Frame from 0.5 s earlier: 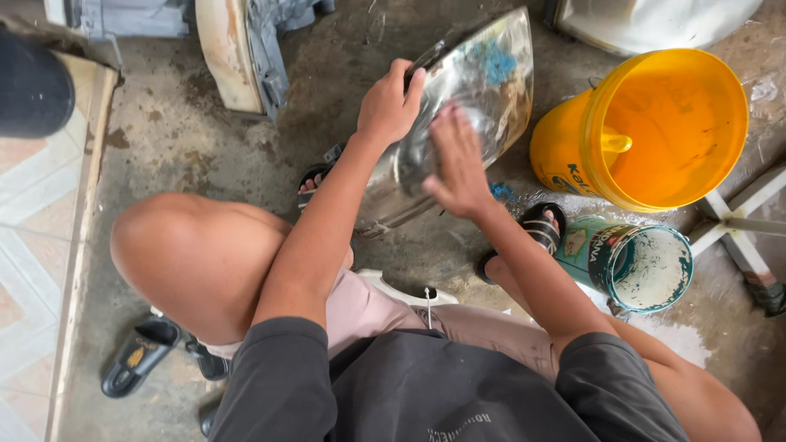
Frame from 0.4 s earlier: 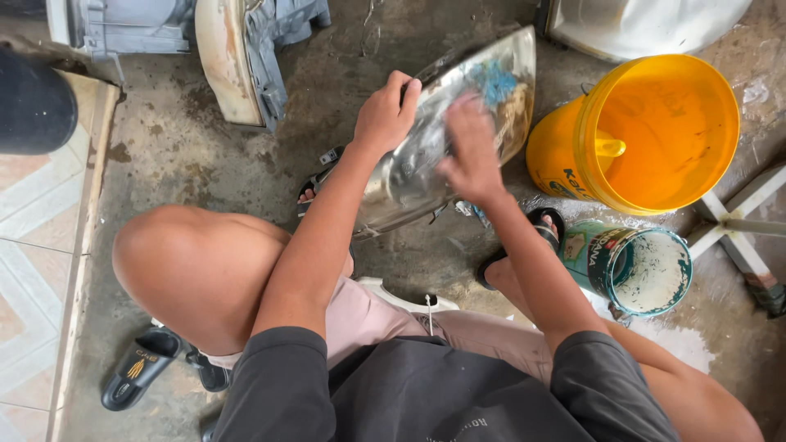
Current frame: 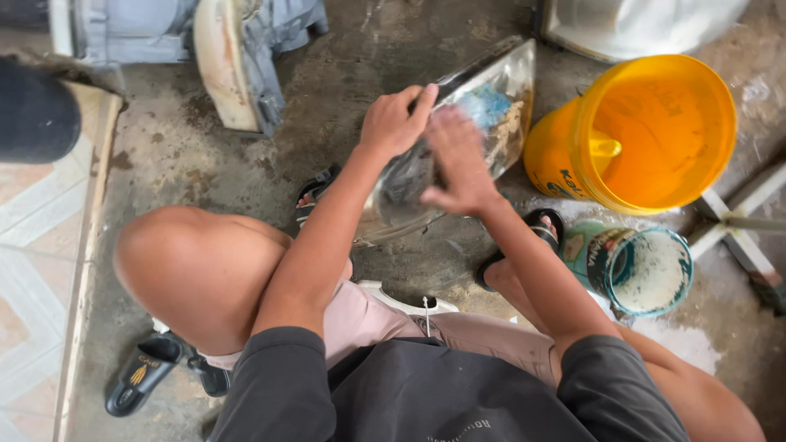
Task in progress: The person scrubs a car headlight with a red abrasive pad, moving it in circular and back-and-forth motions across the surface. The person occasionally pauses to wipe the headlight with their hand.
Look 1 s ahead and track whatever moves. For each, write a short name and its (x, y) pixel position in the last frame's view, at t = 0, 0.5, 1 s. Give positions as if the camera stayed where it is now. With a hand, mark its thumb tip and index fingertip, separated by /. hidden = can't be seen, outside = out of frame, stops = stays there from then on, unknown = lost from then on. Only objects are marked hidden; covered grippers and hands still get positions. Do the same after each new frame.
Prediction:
red abrasive pad: (450, 123) (456, 120) (476, 101)
right hand: (438, 172)/(451, 116) (435, 179)/(454, 105) (464, 143)/(482, 87)

